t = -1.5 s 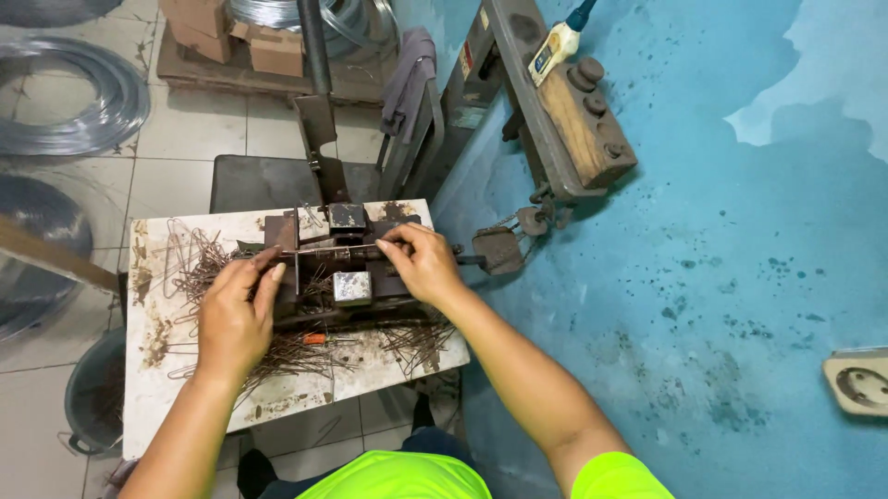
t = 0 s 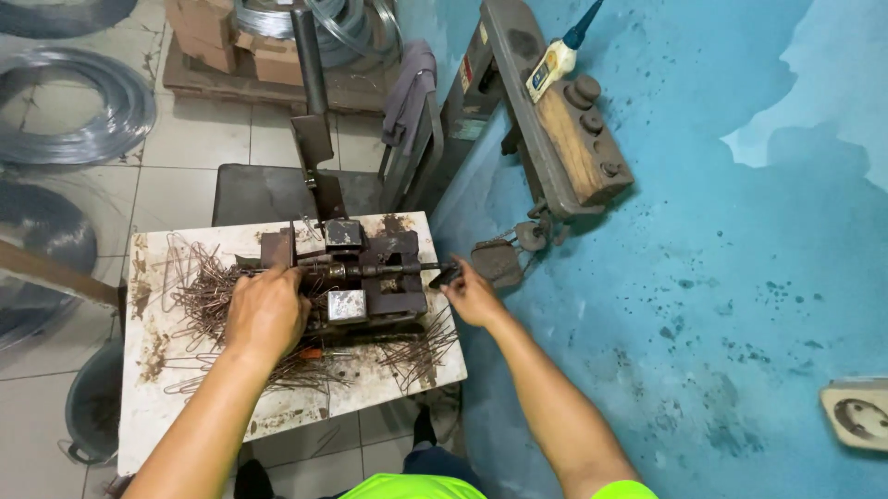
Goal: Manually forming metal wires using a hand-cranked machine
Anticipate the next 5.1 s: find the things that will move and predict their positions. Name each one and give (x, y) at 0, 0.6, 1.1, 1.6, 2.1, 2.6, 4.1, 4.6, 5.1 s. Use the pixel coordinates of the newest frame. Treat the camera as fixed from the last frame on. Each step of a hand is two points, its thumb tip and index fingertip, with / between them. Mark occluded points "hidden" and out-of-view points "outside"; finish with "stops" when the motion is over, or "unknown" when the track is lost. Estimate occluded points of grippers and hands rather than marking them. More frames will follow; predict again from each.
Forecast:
hinged metal clamp lever with black handle: (314, 122) (314, 122) (314, 122) (317, 132) (346, 260) (355, 296) stops
black metal hand crank: (445, 276) (428, 232) (432, 286) (446, 317) (455, 214) (433, 297) (438, 304) (434, 262) (449, 242)
left hand: (300, 303)/(299, 282) (294, 303)/(303, 247) (306, 256)/(293, 213) (339, 44)/(312, 25) (405, 319)/(379, 325) (397, 359)/(379, 367) (386, 385)/(369, 376) stops
right hand: (446, 290)/(456, 265) (431, 281)/(431, 229) (424, 334)/(432, 297) (443, 374)/(446, 339) (472, 194)/(481, 182) (450, 342)/(443, 329) (458, 355)/(457, 340) (431, 261)/(428, 259) (484, 241)/(482, 225)

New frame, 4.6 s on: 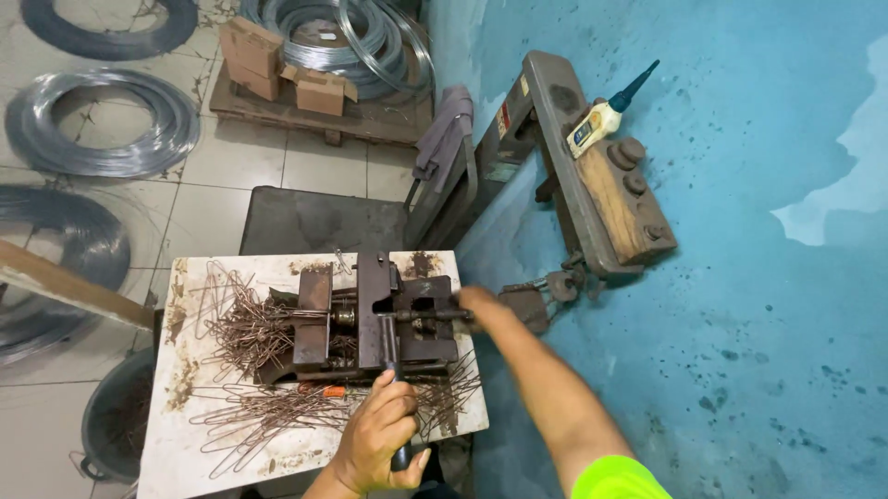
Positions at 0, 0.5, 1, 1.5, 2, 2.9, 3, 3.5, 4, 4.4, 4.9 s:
hinged metal clamp lever with black handle: (387, 341) (389, 345) (387, 341) (394, 203) (371, 190) (365, 177) stops
black metal hand crank: (465, 310) (500, 315) (469, 337) outside (626, 481) (551, 449) (553, 446) (555, 463) (521, 434) (488, 384) (488, 384)
left hand: (427, 450)/(408, 433) (428, 450)/(408, 437) (434, 441)/(414, 428) (422, 172)/(407, 195) (391, 151)/(363, 119) (333, 344)/(338, 354) (333, 347)/(340, 359) (340, 341)/(341, 354) (335, 336)/(354, 309) (275, 427)/(256, 418) (259, 447)/(250, 454)
right hand: (461, 308)/(458, 305) (527, 304)/(524, 286) (457, 350)/(462, 345) (506, 400)/(552, 426) (519, 390)/(564, 414) (499, 395)/(540, 409) (500, 395)/(540, 410) (499, 396)/(541, 411) (494, 398)/(511, 412) (410, 429)/(415, 401) (365, 419)/(373, 419)

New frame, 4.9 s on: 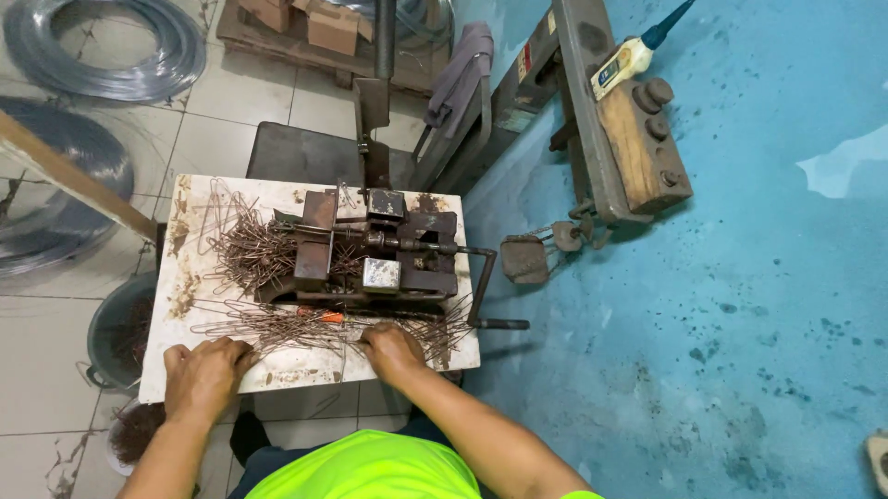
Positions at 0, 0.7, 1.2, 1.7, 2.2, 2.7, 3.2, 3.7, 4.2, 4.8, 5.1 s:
black metal hand crank: (481, 288) (481, 288) (481, 288) (481, 288) (481, 288) (481, 288) (473, 274) (465, 248) (461, 279) (460, 269) (457, 271)
thin bent copper-colored wire: hidden (294, 323) (362, 292) (364, 236) (357, 242) hidden hidden hidden hidden hidden hidden
left hand: (255, 356)/(246, 364) (214, 324)/(206, 319) (316, 289)/(316, 281) (325, 264)/(321, 232) (350, 270)/(343, 240) (336, 253)/(339, 252) (331, 258)/(337, 248) (332, 270)/(339, 215) (336, 270)/(344, 211) (383, 8)/outside (425, 22)/outside
right hand: (359, 346)/(367, 347) (373, 345)/(376, 334) (414, 311)/(411, 304) (417, 241)/(415, 237) (390, 250)/(387, 246) (376, 306)/(375, 295) (471, 284)/(477, 286) (461, 268)/(463, 240) (453, 320)/(460, 300) (450, 320)/(453, 284) (452, 320)/(456, 287)

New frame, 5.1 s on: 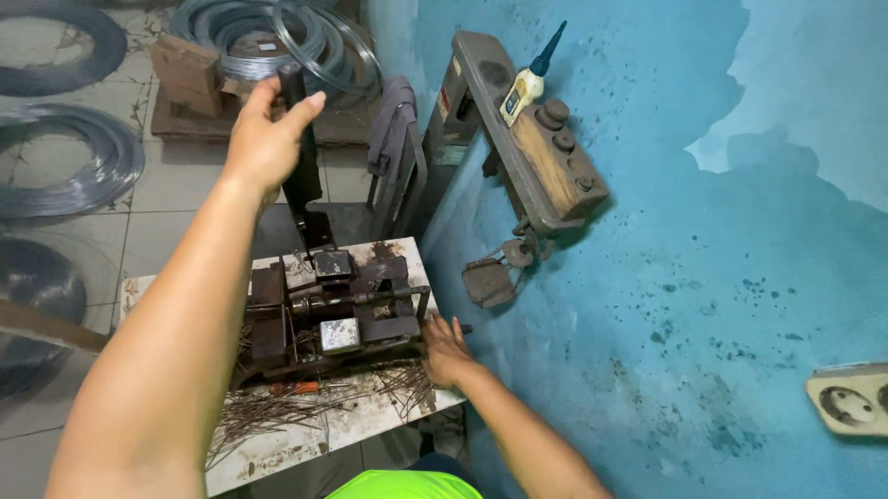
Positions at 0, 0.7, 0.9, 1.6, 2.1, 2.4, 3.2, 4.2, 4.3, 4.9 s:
hinged metal clamp lever with black handle: (301, 164) (344, 326) stops
black metal hand crank: (422, 308) (402, 300) (406, 251) (390, 339) (395, 261) (394, 323) (392, 323) (348, 336) (332, 302) (404, 282)
left hand: (319, 101)/(301, 83) (389, 395)/(375, 396) (389, 406)/(373, 399) (389, 416)/(367, 409) (386, 414)/(366, 402) (383, 418)/(365, 405) (380, 418)/(361, 407) (381, 416)/(361, 406) (382, 414)/(362, 405) (386, 411)/(368, 397)
right hand: (424, 358)/(423, 324) (481, 316)/(477, 299) (452, 222)/(455, 201) (474, 377)/(467, 360) (420, 236)/(415, 223) (435, 364)/(435, 354) (429, 368)/(436, 348) (456, 380)/(458, 365) (473, 334)/(470, 322) (417, 278)/(418, 273)

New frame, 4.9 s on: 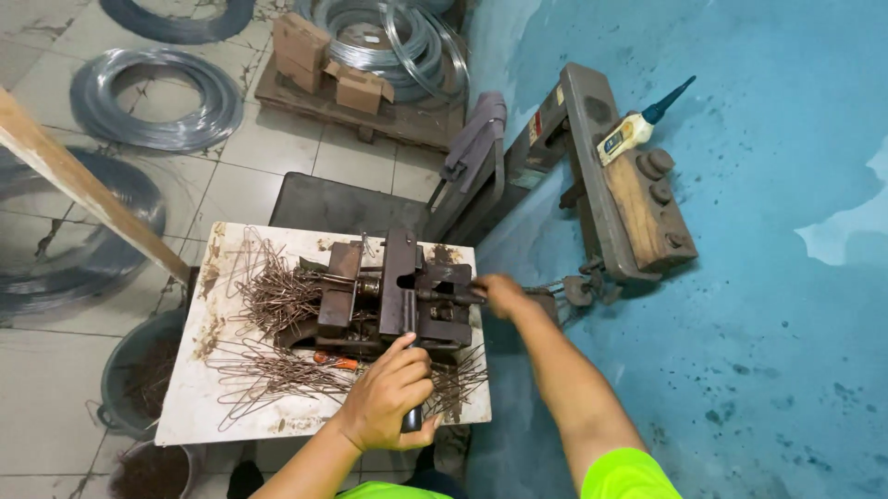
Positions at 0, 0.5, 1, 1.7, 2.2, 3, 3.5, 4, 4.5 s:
hinged metal clamp lever with black handle: (408, 316) (424, 225) (411, 158) (405, 151) stops
black metal hand crank: (476, 292) (596, 373) (602, 389) (555, 360) (501, 310) stops
thin bent copper-colored wire: hidden hidden hidden hidden hidden (312, 378) (335, 358) (365, 343) (381, 308)
left hand: (438, 413)/(423, 394) (481, 196)/(447, 217) (425, 176)/(416, 135) (360, 292)/(369, 274) (255, 402)/(240, 386) (260, 378)/(248, 365) (317, 357)/(314, 345) (327, 323)/(328, 313) (339, 295)/(335, 288)
right hand: (473, 290)/(473, 284) (524, 380)/(552, 409) (535, 385)/(550, 413) (515, 387)/(520, 394) (364, 413)/(367, 395) (363, 398)/(367, 385) (357, 379)/(356, 363) (407, 358)/(408, 352) (436, 332)/(435, 326)

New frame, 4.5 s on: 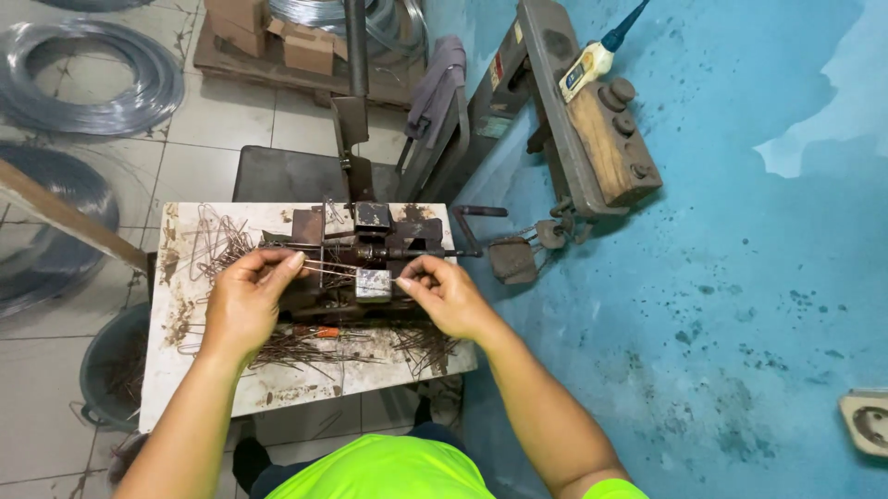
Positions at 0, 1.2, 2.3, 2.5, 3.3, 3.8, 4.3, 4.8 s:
hinged metal clamp lever with black handle: (355, 101) (355, 101) (355, 101) (355, 101) (355, 101) (355, 101) (356, 109) (389, 238)
black metal hand crank: (466, 230) (466, 230) (455, 261) (446, 234) (451, 273) stops
left hand: (299, 261)/(295, 255) (341, 270)/(335, 255) (328, 288)/(327, 244) (328, 292)/(327, 232) (329, 259)/(318, 241) (354, 122)/(311, 105) (398, 59)/(345, 31) (435, 230)/(409, 236)
right hand: (406, 288)/(406, 283) (354, 290)/(356, 286) (452, 276)/(457, 274) (451, 272)/(449, 229) (437, 322)/(444, 288) stops

